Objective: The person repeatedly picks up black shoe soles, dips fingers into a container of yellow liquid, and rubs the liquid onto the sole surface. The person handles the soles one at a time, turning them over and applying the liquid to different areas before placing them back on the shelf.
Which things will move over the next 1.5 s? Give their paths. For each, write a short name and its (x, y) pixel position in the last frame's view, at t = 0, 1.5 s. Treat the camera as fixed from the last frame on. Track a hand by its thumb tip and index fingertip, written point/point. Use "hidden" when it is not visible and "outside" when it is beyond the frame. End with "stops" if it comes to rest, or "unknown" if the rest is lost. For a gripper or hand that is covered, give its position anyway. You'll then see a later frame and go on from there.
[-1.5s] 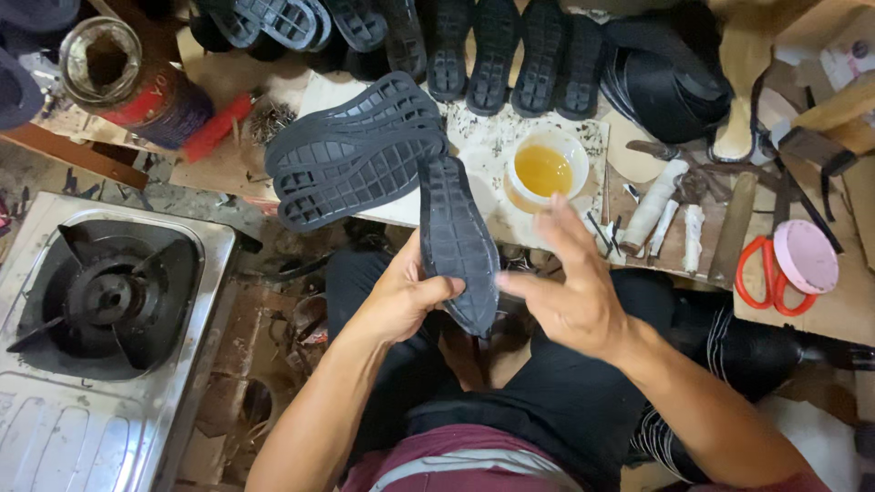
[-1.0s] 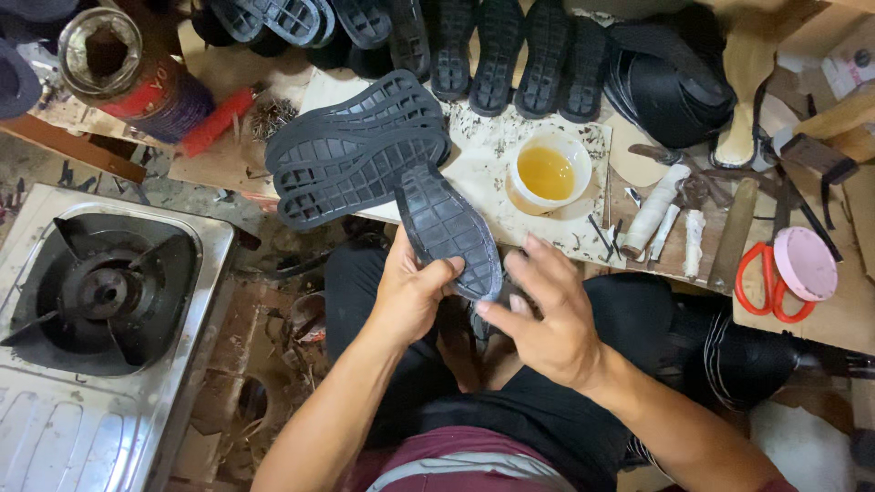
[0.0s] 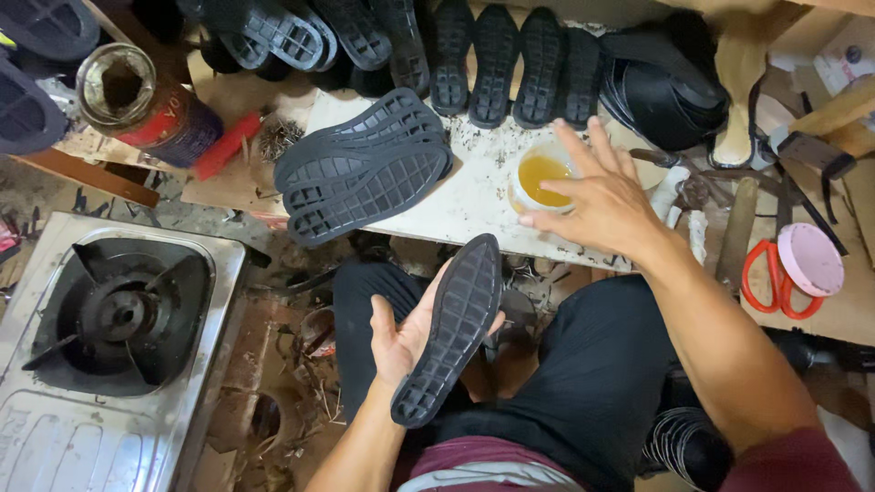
black rubber shoe sole: (448, 329) (465, 284)
left hand: (364, 297)/(462, 257) (367, 251)/(475, 209)
right hand: (532, 226)/(548, 191) (551, 231)/(540, 221)

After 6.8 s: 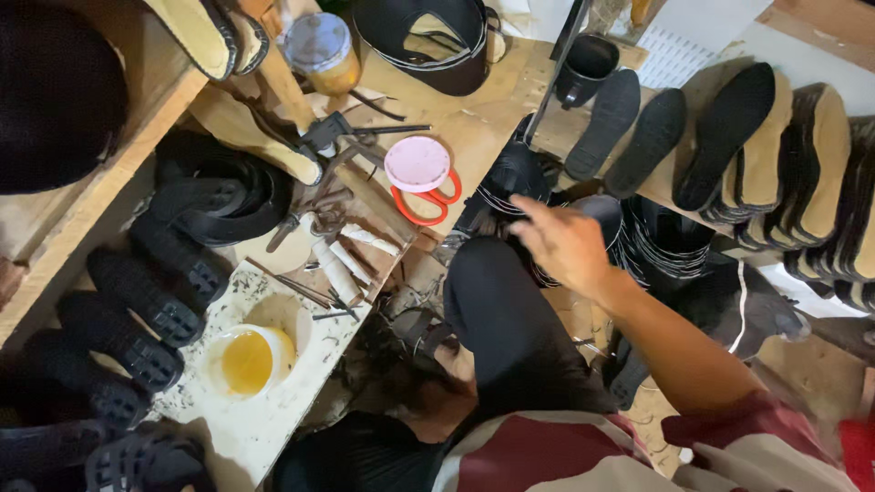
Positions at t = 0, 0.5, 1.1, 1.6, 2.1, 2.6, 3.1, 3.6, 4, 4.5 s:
black rubber shoe sole: (150, 466) (150, 466) (156, 488) outside (311, 474) outside (322, 482) (303, 465) (269, 478) (279, 475)
right hand: (523, 231)/(518, 196) (534, 235)/(535, 200) (507, 261)/(499, 225) (419, 357)/(386, 325) (361, 411)/(321, 367) (323, 351)/(301, 319) (354, 383)/(301, 396) (347, 373)/(313, 399) (359, 431)/(309, 410) (328, 336)/(311, 314)

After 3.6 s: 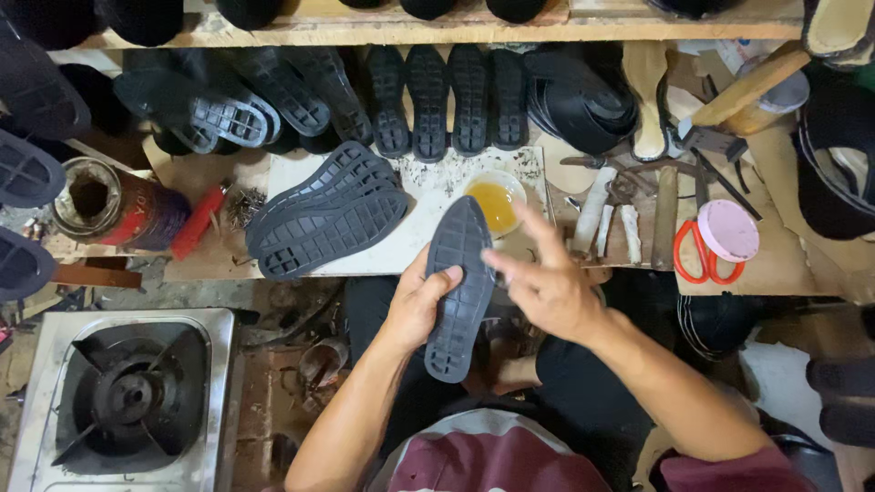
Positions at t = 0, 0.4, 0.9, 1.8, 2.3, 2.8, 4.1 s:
black rubber shoe sole: (458, 288) (434, 269) (422, 274) (463, 258) (445, 220) (442, 237) (460, 279)
left hand: (453, 273)/(463, 241) (433, 254)/(432, 223) (441, 293)/(445, 259) (466, 285)/(468, 234) (456, 246)/(438, 205) (447, 289)/(434, 236) (453, 288)/(453, 235)
right hand: (508, 276)/(485, 263) (472, 314)/(471, 265) (506, 242)/(513, 218) (513, 283)/(491, 276) (515, 263)/(497, 262) (511, 257)/(519, 198) (495, 266)/(469, 244)

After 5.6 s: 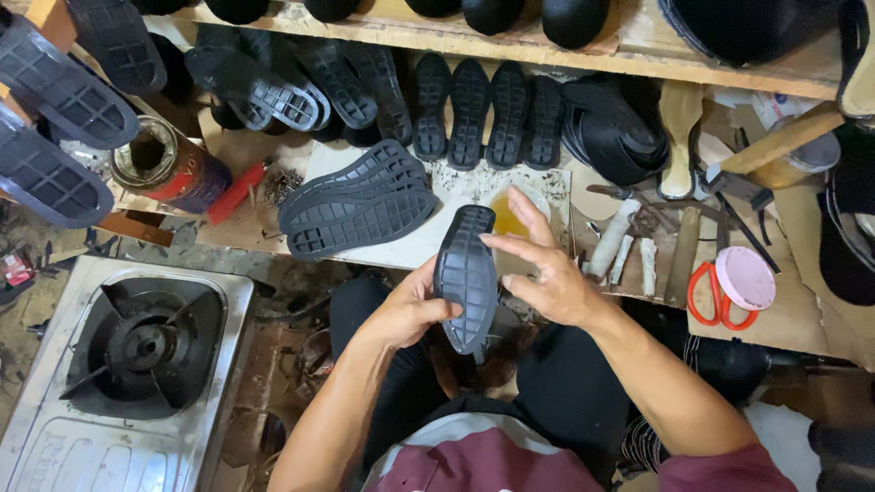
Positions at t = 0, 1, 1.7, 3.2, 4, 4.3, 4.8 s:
black rubber shoe sole: (466, 279) (452, 232) (442, 321) (442, 304) (441, 290) (445, 272) (451, 264)
left hand: (455, 311)/(471, 253) (465, 261)/(454, 214) (399, 281)/(466, 274) (380, 270)/(463, 244) (350, 280)/(443, 242) (358, 264)/(449, 227) (368, 248)/(452, 210)
right hand: (508, 287)/(482, 251) (510, 294)/(486, 290) (503, 277)/(485, 229) (465, 318)/(460, 286) (510, 248)/(490, 239) (466, 341)/(450, 310) (465, 334)/(455, 301)

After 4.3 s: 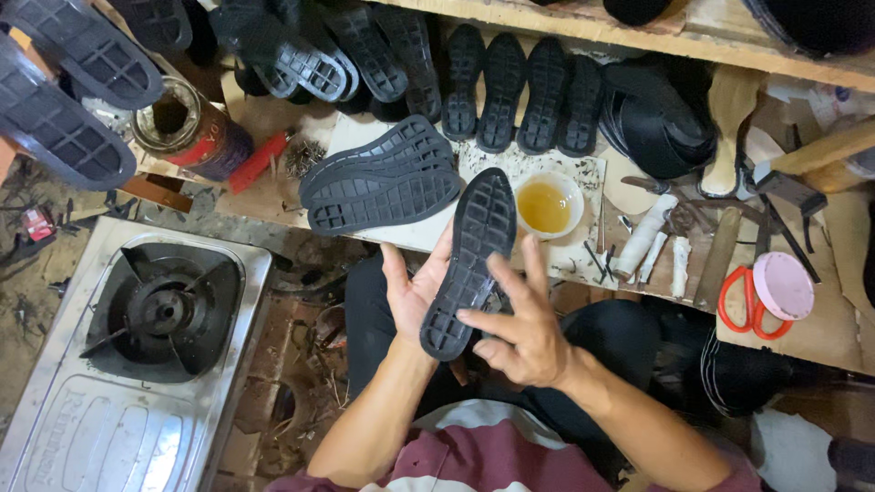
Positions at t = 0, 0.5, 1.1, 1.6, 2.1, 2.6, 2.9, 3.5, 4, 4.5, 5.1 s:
black rubber shoe sole: (470, 262) (478, 254) (506, 251) (707, 326) outside outside outside outside hidden hidden hidden
black rubber shoe sole: (383, 201) (383, 201) (383, 201) (383, 201) (383, 201) (383, 201) (383, 201) (383, 201) (401, 194) (460, 276) (486, 309)
left hand: (377, 245)/(473, 213) (388, 230)/(478, 195) (455, 286)/(483, 213) (443, 245)/(471, 215) (445, 216)/(457, 199) (427, 233)/(449, 218) (426, 230)/(447, 218) (394, 175)/(392, 146) (393, 214)/(388, 168) (443, 280)/(443, 266) (476, 321)/(485, 309)
right hand: (483, 332)/(468, 299) (483, 325)/(474, 290) (497, 305)/(527, 246) (631, 362)/(705, 324) outside outside outside (686, 370)/(719, 345) (650, 359)/(672, 323) (517, 303)/(552, 239) (526, 238)/(522, 215)

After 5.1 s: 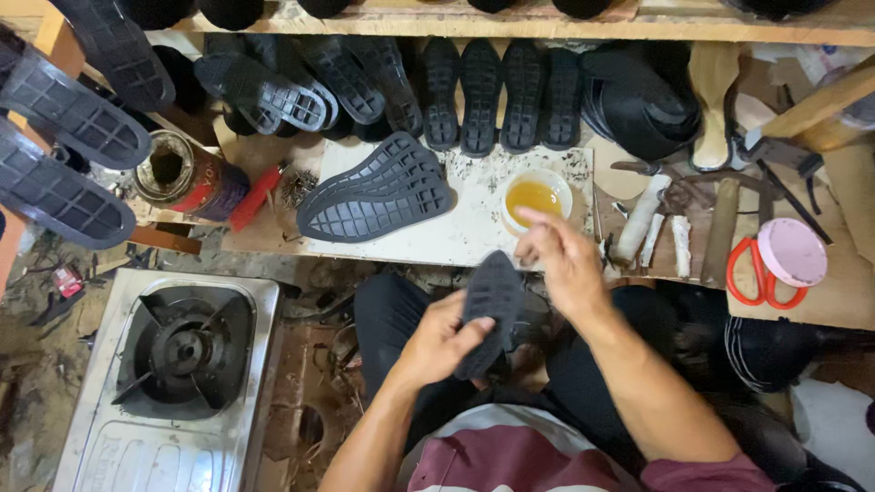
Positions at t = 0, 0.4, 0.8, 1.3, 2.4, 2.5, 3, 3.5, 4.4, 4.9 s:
black rubber shoe sole: (487, 313) (449, 297) (463, 305) (483, 319) (467, 278) (462, 272) (473, 274) (453, 241) (463, 272) (479, 286)
left hand: (485, 324)/(492, 311) (451, 292)/(460, 282) (463, 293)/(478, 266) (483, 311)/(501, 273) (478, 298)/(479, 259) (474, 294)/(477, 259) (472, 301)/(484, 245) (468, 286)/(473, 224) (445, 298)/(456, 259) (484, 298)/(485, 252)
right hand: (524, 237)/(517, 213) (514, 253)/(526, 207) (540, 271)/(536, 248) (543, 271)/(509, 257) (540, 247)/(548, 219) (543, 243)/(552, 223) (520, 290)/(496, 257) (516, 295)/(493, 299) (551, 258)/(557, 192) (511, 227)/(522, 186)

